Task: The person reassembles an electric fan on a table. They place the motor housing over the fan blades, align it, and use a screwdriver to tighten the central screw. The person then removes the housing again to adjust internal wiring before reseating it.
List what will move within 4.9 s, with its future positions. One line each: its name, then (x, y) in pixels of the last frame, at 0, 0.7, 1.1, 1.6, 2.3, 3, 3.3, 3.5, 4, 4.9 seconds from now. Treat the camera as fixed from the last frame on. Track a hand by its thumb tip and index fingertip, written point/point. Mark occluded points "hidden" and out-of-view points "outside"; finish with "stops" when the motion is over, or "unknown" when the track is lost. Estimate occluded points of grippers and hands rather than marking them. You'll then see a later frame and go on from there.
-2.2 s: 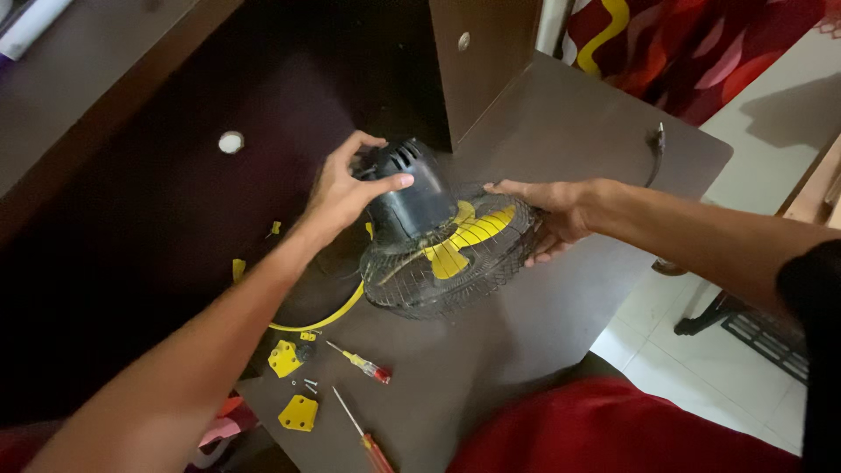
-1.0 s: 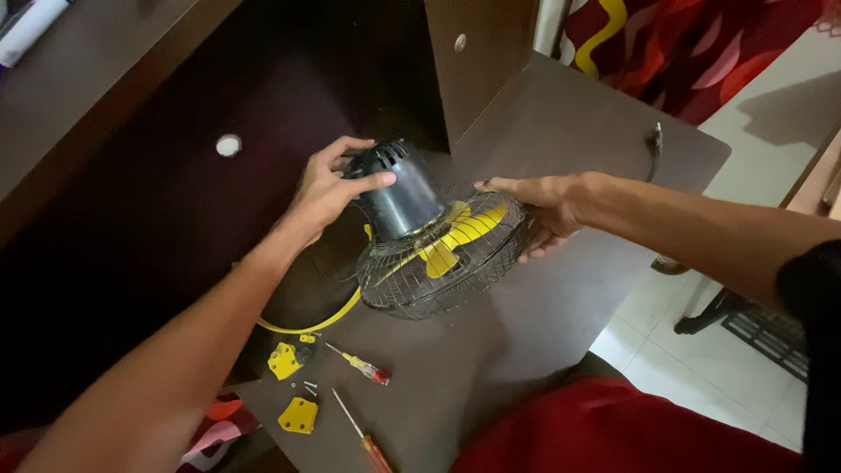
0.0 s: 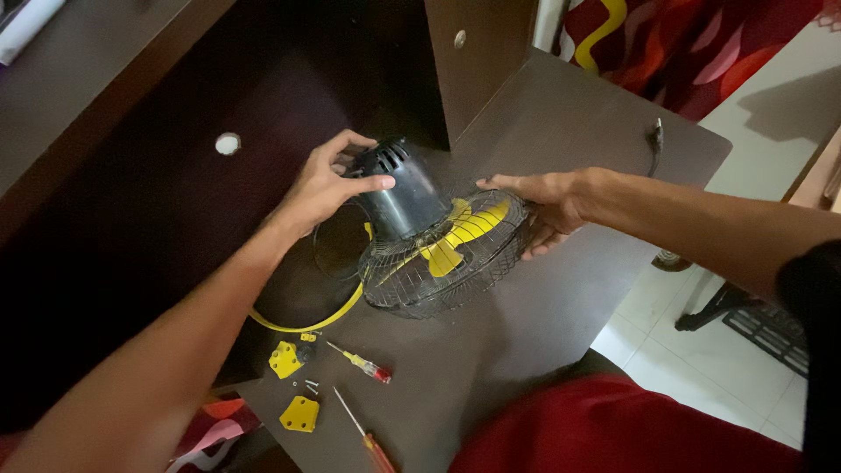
wire-caged fan with yellow blades: (444, 250) (445, 251) (446, 252) (445, 252) (452, 251) (452, 252) (452, 252) (453, 249) (452, 250) (454, 271)
black motor housing: (399, 191) (400, 193) (402, 193) (402, 191) (407, 193) (409, 192) (410, 192) (410, 189) (409, 190) (414, 225)
left hand: (391, 185)/(378, 150) (390, 187)/(377, 149) (390, 188)/(380, 149) (390, 185)/(382, 146) (392, 188)/(383, 149) (394, 187)/(385, 147) (395, 187)/(388, 147) (395, 185)/(389, 147) (394, 181)/(388, 149) (409, 244)/(392, 187)
right hand: (485, 179)/(506, 233) (484, 182)/(509, 235) (485, 184)/(505, 237) (485, 185)/(505, 237) (489, 187)/(509, 238) (492, 187)/(508, 243) (492, 188)/(507, 242) (494, 185)/(514, 240) (494, 184)/(513, 244) (502, 224)/(517, 252)

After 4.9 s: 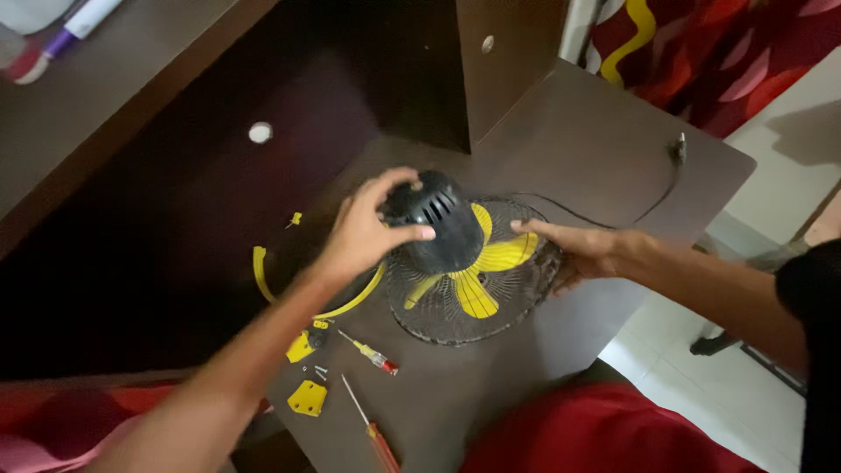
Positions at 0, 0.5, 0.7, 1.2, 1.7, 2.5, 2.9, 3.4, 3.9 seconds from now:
black motor housing: (436, 221) (449, 254) (450, 256) (447, 253) (456, 257) stops
large red-orange handled screwdriver: (371, 427) (371, 427) (371, 427) (367, 412) (364, 402) (382, 287) (401, 266) (402, 269) (445, 240)
left hand: (430, 239)/(417, 181) (450, 294)/(439, 228) (451, 297)/(440, 230) (387, 353)/(365, 329) (391, 407)/(357, 404) (387, 286)/(375, 269) (396, 268)/(392, 254) (399, 270)/(396, 253) (423, 223)/(430, 208)
right hand: (521, 225)/(532, 254) (517, 264)/(543, 282) (487, 259)/(507, 204) (446, 283)/(443, 224) (449, 280)/(446, 222) (451, 283)/(446, 222) (452, 287)/(448, 224) stops

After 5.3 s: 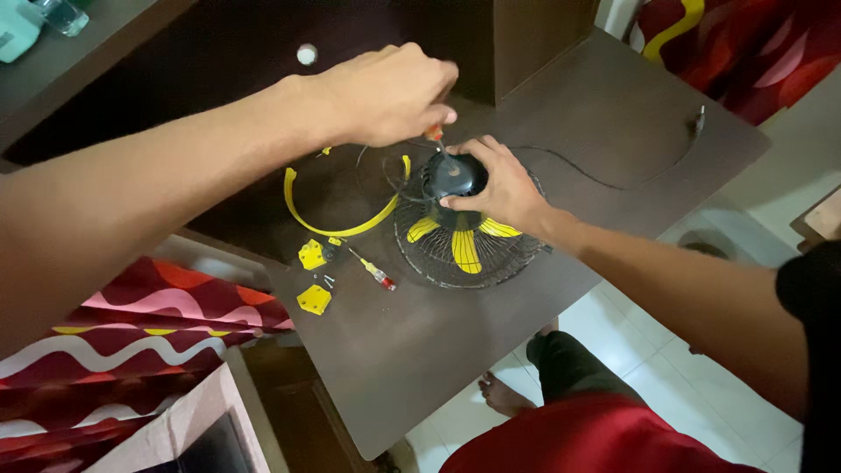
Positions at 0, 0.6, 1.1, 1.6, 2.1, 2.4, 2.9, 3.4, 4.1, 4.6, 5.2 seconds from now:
large red-orange handled screwdriver: (435, 135) (439, 136) (438, 134) (441, 132) (438, 127) (438, 124) (425, 121) (429, 142) (434, 146) (424, 136) (438, 143)
left hand: (441, 123)/(424, 106) (430, 131)/(434, 116) (440, 127)/(462, 93) (451, 122)/(426, 107) (442, 115)/(421, 98) (429, 130)/(433, 115) (419, 120)/(413, 103) (433, 126)/(408, 119) (407, 138)/(412, 124) (423, 136)/(408, 137) (433, 135)/(424, 132)

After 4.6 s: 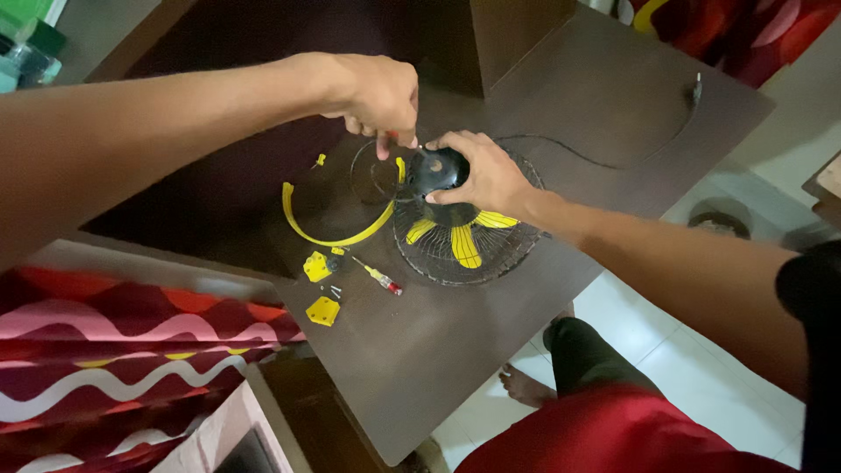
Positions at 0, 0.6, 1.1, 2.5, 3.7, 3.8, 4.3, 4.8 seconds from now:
large red-orange handled screwdriver: (406, 142) (420, 148) (417, 145) hidden (427, 151) (423, 145) stops
left hand: (405, 142)/(391, 145) (414, 141)/(406, 138) (391, 148)/(408, 131) (406, 154)/(397, 150) (425, 165)/(428, 152) (440, 150)/(433, 132) (420, 147)/(422, 132) (414, 155)/(411, 144)
right hand: (433, 203)/(433, 153) (436, 203)/(432, 151) (438, 206)/(435, 154) (440, 211)/(438, 158) (457, 211)/(440, 158) (457, 210)/(438, 158) (459, 212)/(441, 157) (463, 216)/(445, 148)

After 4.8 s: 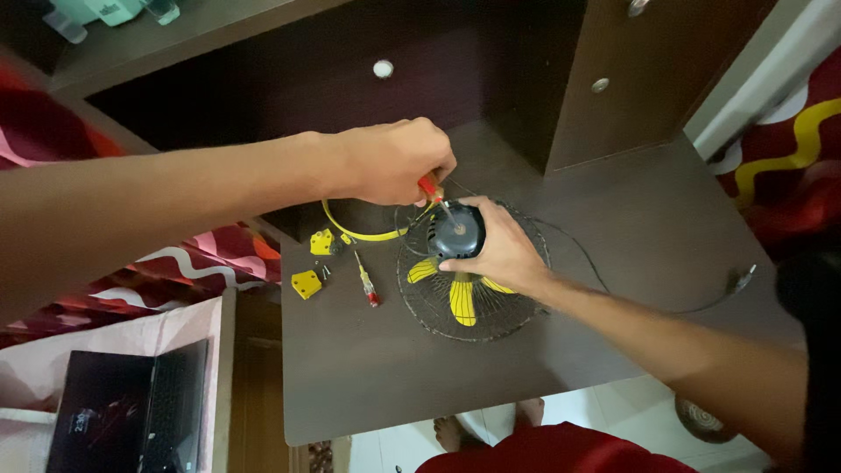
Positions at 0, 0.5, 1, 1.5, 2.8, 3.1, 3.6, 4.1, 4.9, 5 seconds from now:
black motor housing: (459, 235) (457, 237) (454, 232) (459, 223) (455, 230) (463, 228) (464, 226) (463, 222) (496, 165) (498, 166)
large red-orange handled screwdriver: (435, 193) (435, 198) (442, 188) (421, 157) (366, 355) (367, 364) (401, 316) (414, 302) (383, 292) (383, 292)
left hand: (418, 200)/(421, 190) (423, 205)/(422, 194) (429, 186)/(432, 179) (411, 165)/(413, 149) (368, 360)/(368, 363) (369, 366)/(370, 369) (407, 321)/(408, 323) (418, 309)/(421, 306) (388, 302)/(391, 305) (388, 301)/(390, 302)
right hand: (443, 270)/(461, 203) (441, 271)/(463, 204) (440, 261)/(450, 198) (445, 248)/(448, 182) (444, 262)/(454, 187) (458, 257)/(477, 176) (471, 245)/(476, 186) (472, 247)/(475, 184) (511, 141)/(510, 130) (511, 133)/(510, 133)

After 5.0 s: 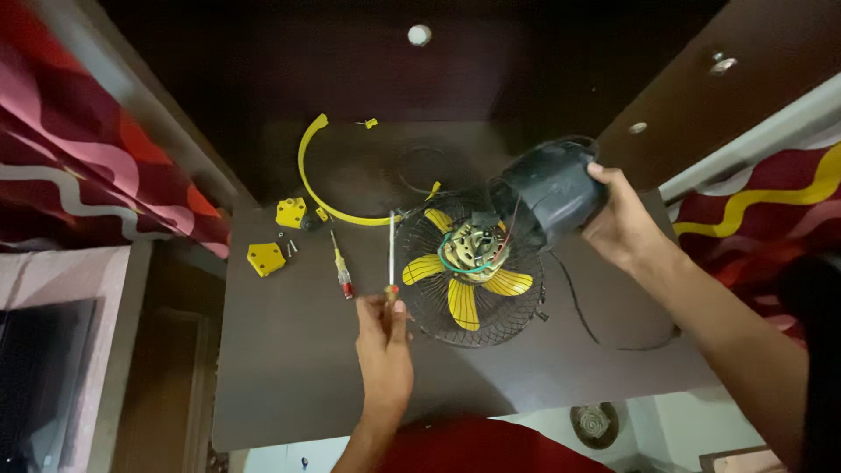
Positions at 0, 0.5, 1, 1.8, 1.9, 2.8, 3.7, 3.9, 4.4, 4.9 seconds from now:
black motor housing: (551, 192) (563, 190) (558, 185) (559, 182) (559, 182) (549, 177) (552, 176) (553, 176) (549, 175) (549, 170)
large red-orange handled screwdriver: (392, 289) (483, 257) (512, 249) (483, 234) (482, 234) (490, 240) (503, 245) (497, 245) (487, 252) (525, 243)
left hand: (398, 302)/(394, 302) (481, 276)/(472, 273) (512, 261)/(499, 264) (482, 241)/(475, 247) (481, 242)/(473, 250) (489, 250)/(484, 265) (504, 257)/(496, 264) (497, 256)/(489, 264) (486, 259)/(479, 269) (525, 252)/(513, 260)
right hand: (589, 166)/(566, 163) (611, 159)/(573, 174) (605, 151)/(567, 166) (610, 139)/(575, 154) (609, 139)/(572, 155) (597, 127)/(553, 143) (603, 124)/(555, 140) (603, 119)/(549, 135) (598, 118)/(545, 136) (593, 124)/(560, 148)

